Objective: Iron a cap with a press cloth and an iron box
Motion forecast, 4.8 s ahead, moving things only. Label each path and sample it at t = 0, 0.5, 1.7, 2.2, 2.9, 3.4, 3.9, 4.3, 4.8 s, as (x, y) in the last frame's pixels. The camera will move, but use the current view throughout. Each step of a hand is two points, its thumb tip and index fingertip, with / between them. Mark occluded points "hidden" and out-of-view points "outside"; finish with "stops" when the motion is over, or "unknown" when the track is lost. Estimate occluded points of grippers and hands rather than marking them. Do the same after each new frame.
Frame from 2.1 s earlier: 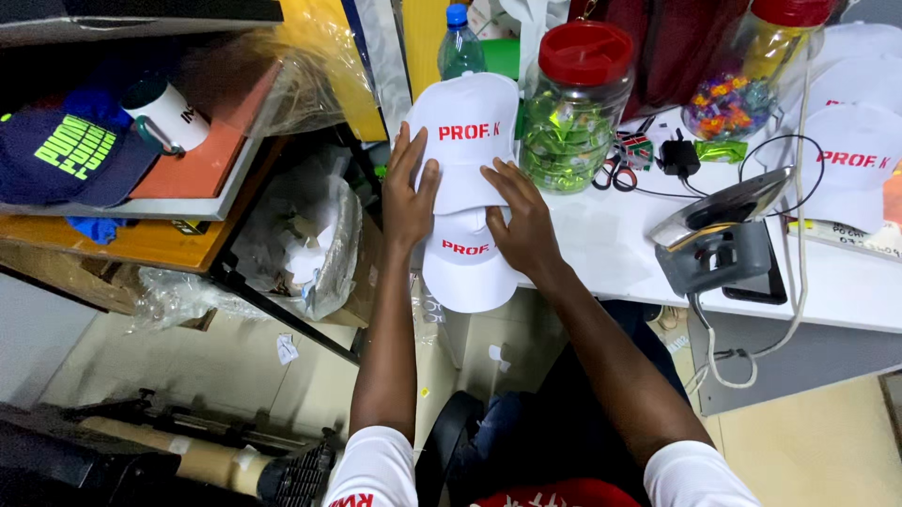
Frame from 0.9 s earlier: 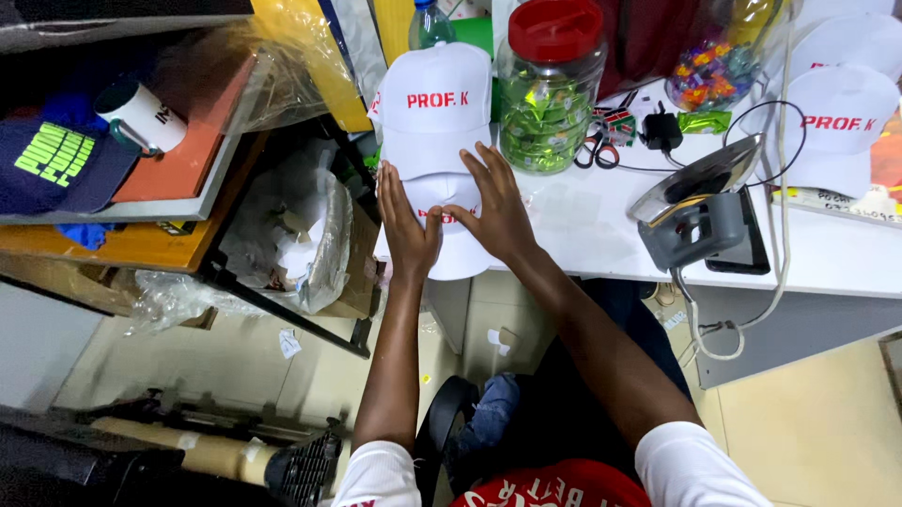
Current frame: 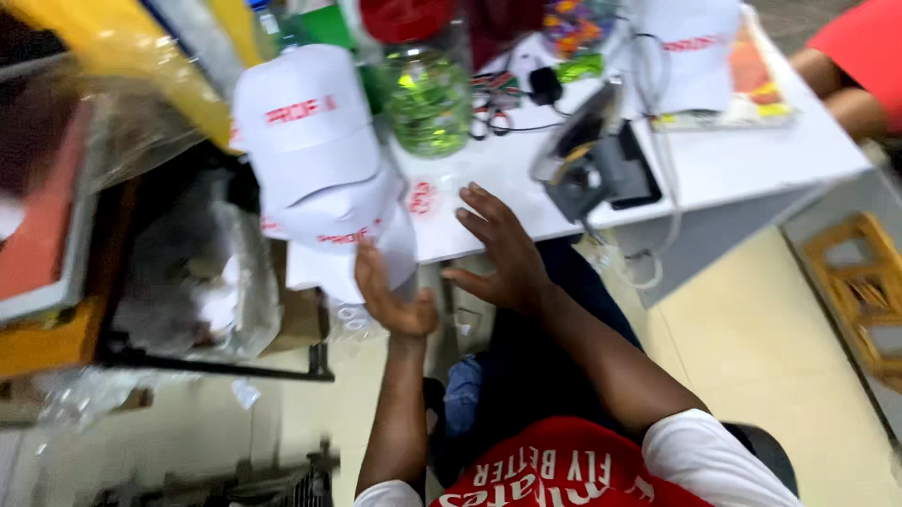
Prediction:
white PROF. K cap: (688, 51) (688, 51) (741, 198) (644, 278) (536, 301) (486, 321) (435, 331) (427, 366) (422, 366)
left hand: (432, 300)/(374, 257) (760, 239)/(773, 187) (783, 259)/(775, 218) (547, 301)/(548, 303) (559, 351)/(556, 322) (451, 375)/(456, 310) (381, 326)/(393, 312) (398, 367)/(407, 348) (389, 372)/(405, 353)
right hand: (437, 276)/(454, 211) (749, 142)/(771, 111) (837, 288)/(825, 259) (808, 348)/(787, 332) (675, 385)/(659, 366) (596, 398)/(577, 376) (525, 408)/(506, 384) (442, 261)/(443, 226) (491, 257)/(489, 250)

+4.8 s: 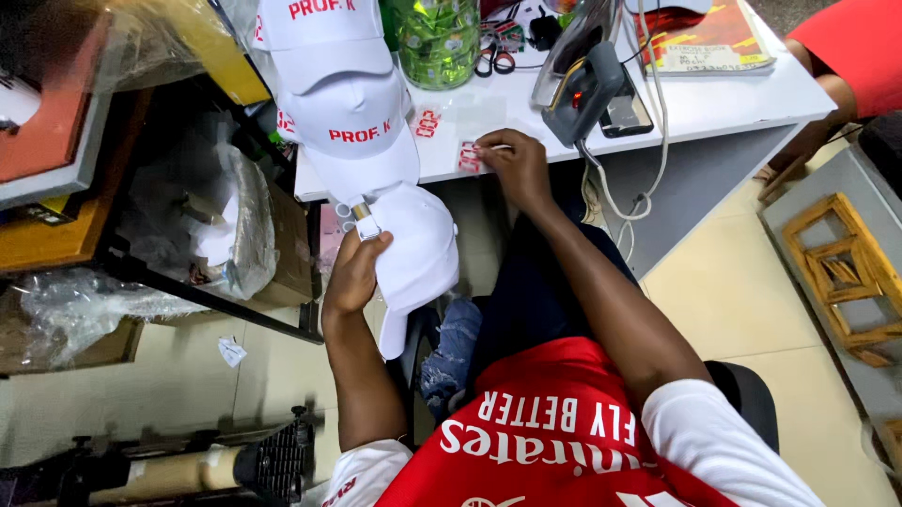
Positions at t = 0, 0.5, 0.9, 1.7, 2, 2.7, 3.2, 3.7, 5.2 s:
white PROF. K cap: (413, 253) (473, 224) (472, 199) (480, 217) (476, 217) (483, 227) stops
red 002 transfer sticker: (469, 156) (491, 212) (496, 183) (496, 191) (483, 207) (479, 220) stops
left hand: (384, 233)/(399, 220) (460, 206)/(464, 198) (483, 218)/(452, 178) (477, 205)/(486, 198) (453, 203)/(477, 197) (477, 214)/(487, 210) (460, 214)/(478, 196) (475, 218)/(484, 201) (479, 215)/(486, 204)
right hand: (480, 152)/(478, 143) (501, 199)/(497, 169) (510, 199)/(514, 189) (490, 208)/(498, 202) (484, 224)/(493, 211) (490, 218)/(484, 207) (476, 237)/(476, 208) (473, 241)/(472, 211) (475, 248)/(478, 216)

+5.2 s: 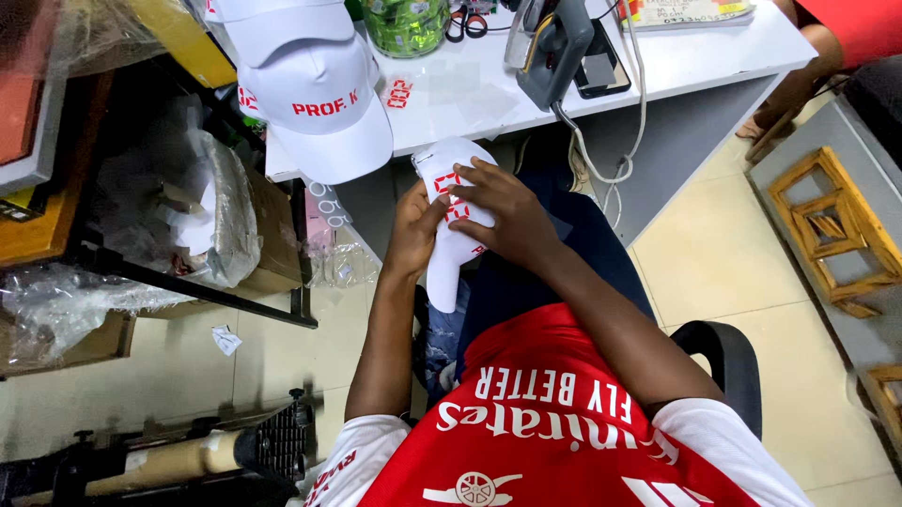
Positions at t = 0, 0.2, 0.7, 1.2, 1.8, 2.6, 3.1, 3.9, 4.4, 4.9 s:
white PROF. K cap: (454, 206) (459, 203) (457, 198) (448, 193) (436, 179) (438, 176) stops
grey and red iron box: (551, 49) (551, 49) (545, 45) (575, 48) (486, 218) (480, 226) (475, 229) (482, 220) (478, 229) (479, 232)
red 002 transfer sticker: (451, 196) (449, 198) (447, 194) (439, 189) (434, 186) (444, 177) (440, 178) (439, 185) (444, 175) (444, 179)
left hand: (449, 190)/(456, 179) (445, 192)/(452, 179) (444, 192)/(449, 174) (434, 187)/(440, 171) (436, 190)/(441, 177) (397, 190)/(440, 163) stops
right hand: (448, 224)/(449, 191) (503, 157)/(516, 132) (551, 44)/(567, 46) (597, 46)/(597, 59) (497, 226)/(519, 215) (488, 237)/(508, 225) (478, 242)/(501, 229) (492, 226)/(515, 224) (488, 234)/(510, 230) (486, 243)/(507, 232)

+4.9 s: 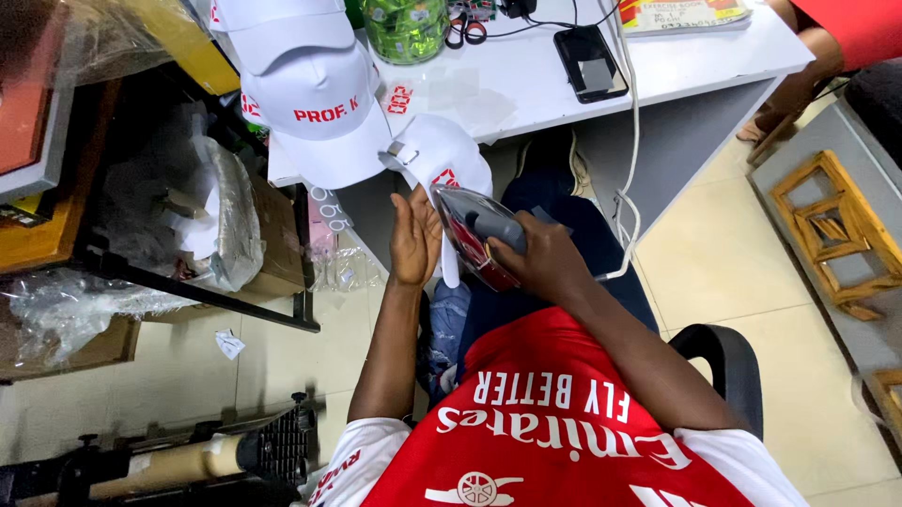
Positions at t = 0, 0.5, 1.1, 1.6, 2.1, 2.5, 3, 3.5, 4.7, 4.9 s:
white PROF. K cap: (441, 172) (428, 189) (440, 190) (444, 192) (446, 185) (445, 181) (441, 179) (441, 180) (448, 178) (452, 176)
grey and red iron box: (481, 232) (495, 229) (484, 232) (498, 227) (488, 229) (495, 222) stops
left hand: (394, 193)/(443, 161) (415, 191)/(417, 166) (419, 192)/(445, 176) (423, 189)/(440, 186) (428, 193)/(438, 210) (425, 190)/(442, 202) (417, 193)/(437, 201) (403, 193)/(428, 184) (435, 193)/(450, 180) (441, 196)/(455, 182)
right hand: (488, 243)/(508, 233) (506, 237)/(524, 229) (490, 242)/(511, 228) (500, 236)/(524, 229) (493, 243)/(512, 229) (499, 234)/(519, 225) stops

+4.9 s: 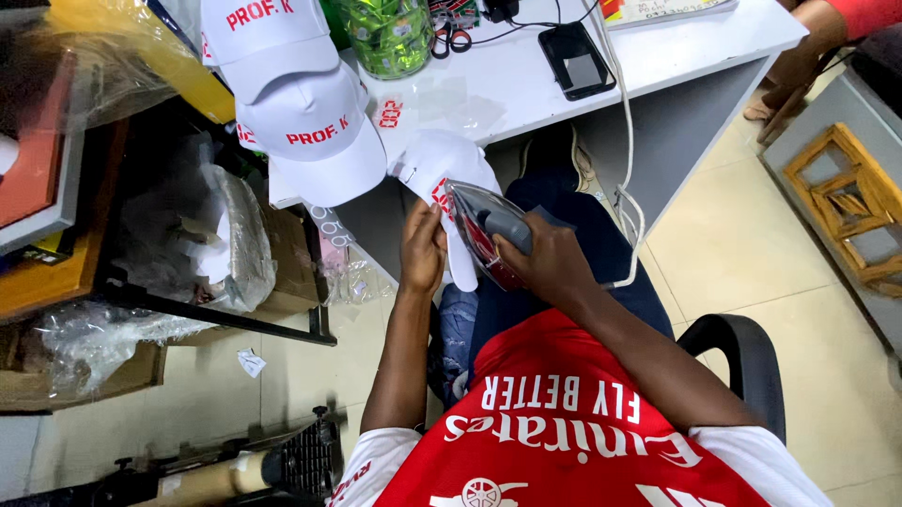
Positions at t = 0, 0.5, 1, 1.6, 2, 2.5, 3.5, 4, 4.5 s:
left hand: (434, 203)/(448, 188) (430, 205)/(455, 211) (410, 205)/(438, 227) (407, 200)/(453, 211) (411, 201)/(442, 219) (408, 205)/(432, 224) (403, 201)/(450, 200) (408, 203)/(447, 210) (412, 209)/(436, 233)
right hand: (494, 238)/(514, 231) (493, 241)/(515, 232) (484, 248)/(505, 235) (477, 246)/(498, 232) (489, 243)/(510, 233) (486, 243)/(506, 230) (486, 249)/(502, 230) (485, 253)/(501, 239) (488, 246)/(508, 230)

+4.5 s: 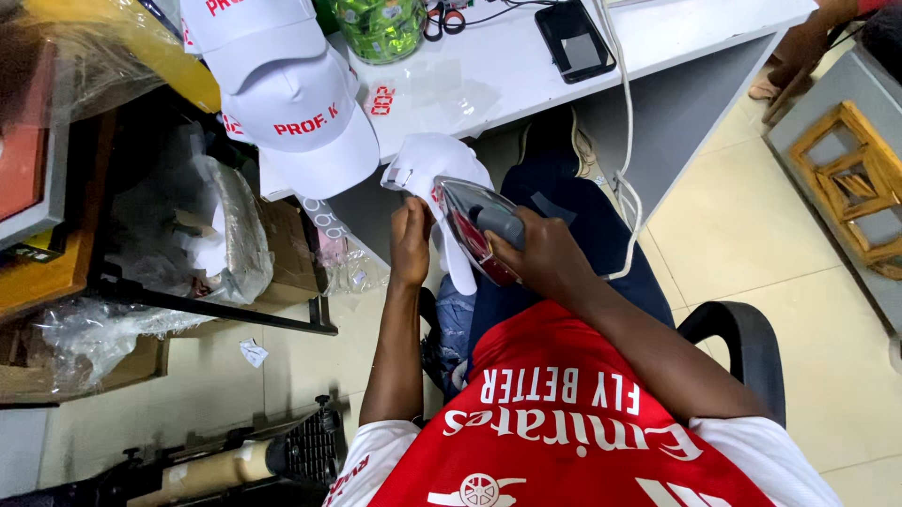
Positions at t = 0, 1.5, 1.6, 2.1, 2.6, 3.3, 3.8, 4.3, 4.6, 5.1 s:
white PROF. K cap: (435, 183) (431, 184) (430, 182) (436, 207) (439, 197) (438, 190) (444, 185) (445, 185) (446, 202) (435, 188)
red 002 transfer sticker: (435, 193) (428, 187) (428, 186) (427, 195) (435, 183) (431, 176) (432, 175) (434, 174) (429, 180) (427, 177)
left hand: (407, 202)/(431, 226) (406, 203)/(434, 205) (408, 202)/(435, 205) (401, 190)/(426, 208) (407, 193)/(431, 203) (427, 193)/(425, 168) (426, 195)/(432, 171) (426, 195)/(442, 178) (417, 201)/(432, 187) (415, 199)/(436, 190)

